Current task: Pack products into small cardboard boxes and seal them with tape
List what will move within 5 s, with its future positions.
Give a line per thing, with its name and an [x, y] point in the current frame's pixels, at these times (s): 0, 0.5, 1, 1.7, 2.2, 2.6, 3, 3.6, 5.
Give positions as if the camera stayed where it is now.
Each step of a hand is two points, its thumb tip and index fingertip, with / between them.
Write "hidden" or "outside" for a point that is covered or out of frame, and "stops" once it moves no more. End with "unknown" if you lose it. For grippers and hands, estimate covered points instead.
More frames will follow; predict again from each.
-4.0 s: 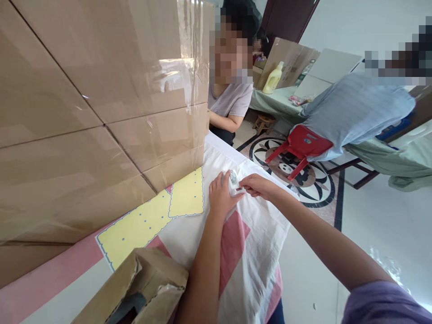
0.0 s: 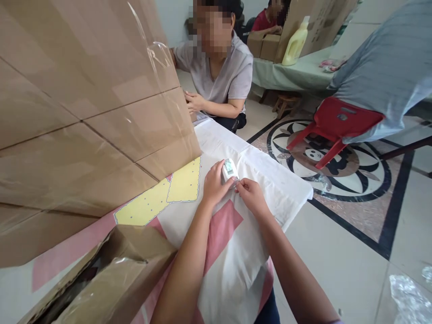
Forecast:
small taped cardboard box: [111, 279] [111, 279] [111, 279] [111, 279] [111, 279] [111, 279] [111, 279] [111, 279] [79, 308]
strip of clear tape: hidden hidden hidden hidden hidden hidden [234, 184] [204, 212] outside
left hand: [233, 175]/[226, 158] [234, 178]/[226, 159] [235, 178]/[225, 159] [232, 177]/[225, 158] [227, 175]/[225, 158] [227, 175]/[226, 159] [227, 174]/[224, 159] [212, 256]/[216, 264] outside
right hand: [236, 182]/[238, 190] [237, 182]/[238, 190] [237, 182]/[239, 189] [236, 181]/[238, 189] [236, 182]/[238, 190] [236, 185]/[238, 192] [235, 187]/[236, 194] [210, 209]/[216, 216] [80, 308]/[50, 284]

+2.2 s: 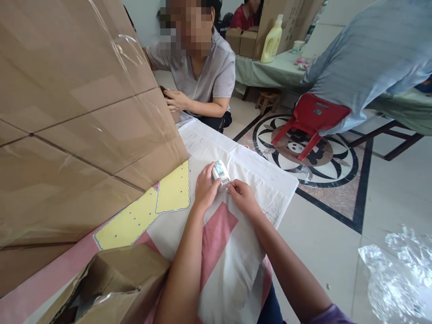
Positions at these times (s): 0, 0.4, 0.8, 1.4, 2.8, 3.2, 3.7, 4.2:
small taped cardboard box: [111, 288] [111, 288] [111, 288] [111, 288] [125, 297] [134, 303] [132, 312] [131, 313]
strip of clear tape: hidden hidden [226, 188] [199, 228] hidden outside outside outside
left hand: [218, 179]/[215, 162] [218, 179]/[215, 162] [218, 178]/[213, 163] [211, 278]/[217, 284] unknown
right hand: [228, 185]/[230, 193] [228, 189]/[230, 195] [227, 190]/[229, 197] [204, 221]/[211, 227] outside outside outside outside

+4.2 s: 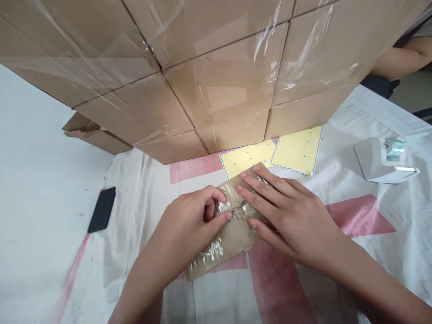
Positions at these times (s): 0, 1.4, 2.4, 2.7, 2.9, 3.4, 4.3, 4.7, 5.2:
small taped cardboard box: [226, 223] [228, 223] [230, 222] [230, 223] [225, 223] [224, 227] [234, 248] [235, 242] [240, 243]
left hand: [224, 213]/[224, 211] [234, 225]/[222, 239] [227, 214]/[224, 224] [226, 212]/[214, 199] [229, 209]/[212, 178] [224, 211]/[212, 207] [246, 246]/[224, 227] [236, 230]/[220, 211] [229, 228]/[219, 208]
right hand: [250, 215]/[236, 189] [253, 218]/[240, 194] [254, 217]/[239, 194] [254, 218]/[238, 197] [255, 224]/[233, 213] [245, 255]/[223, 232] [240, 282]/[224, 251] [238, 271]/[227, 253] [279, 250]/[297, 183]

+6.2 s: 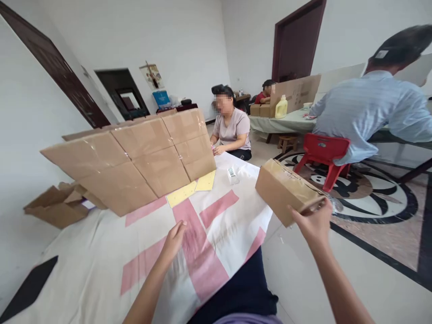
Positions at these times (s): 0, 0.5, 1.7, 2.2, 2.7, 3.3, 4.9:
small taped cardboard box: [287, 192] [235, 155] stops
small cardboard box with torn flaps: [57, 207] [57, 207] [60, 201] [58, 198] [61, 197] [54, 197] hidden
purple tissue pack: [88, 204] [88, 204] [94, 188] [90, 192] [96, 188] [91, 188] [208, 204]
left hand: [188, 223]/[189, 228] [160, 253]/[154, 268] [84, 206]/[54, 215] [57, 209]/[47, 200] [66, 208]/[67, 202] [59, 206]/[57, 205] unknown

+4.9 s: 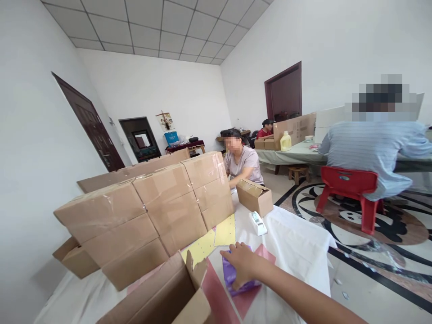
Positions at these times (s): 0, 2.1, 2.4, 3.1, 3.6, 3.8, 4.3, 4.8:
small cardboard box with torn flaps: hidden [206, 315] [183, 323] [191, 301] [200, 314] [201, 312] [202, 303] [194, 274]
purple tissue pack: [238, 273] [196, 319] outside [215, 322] stops
right hand: [237, 295]/[222, 254] outside/[187, 320] [221, 313]/[208, 320] [226, 319]/[218, 293] [230, 308]/[218, 298] [249, 323]/[230, 290] [245, 303]/[236, 285] [226, 264]/[220, 236]

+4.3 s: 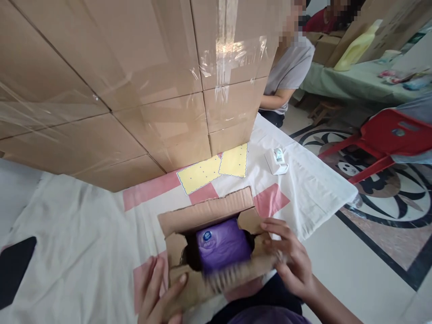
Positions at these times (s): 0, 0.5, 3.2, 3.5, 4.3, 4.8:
small cardboard box with torn flaps: [216, 252] [204, 215] [250, 189] stops
left hand: [176, 304]/[177, 281] [174, 242]/[158, 207] [294, 172]/[282, 147] [294, 169]/[281, 147] [285, 173]/[281, 149] [284, 173]/[280, 150]
right hand: [273, 262]/[264, 243] [244, 207]/[241, 174] unknown

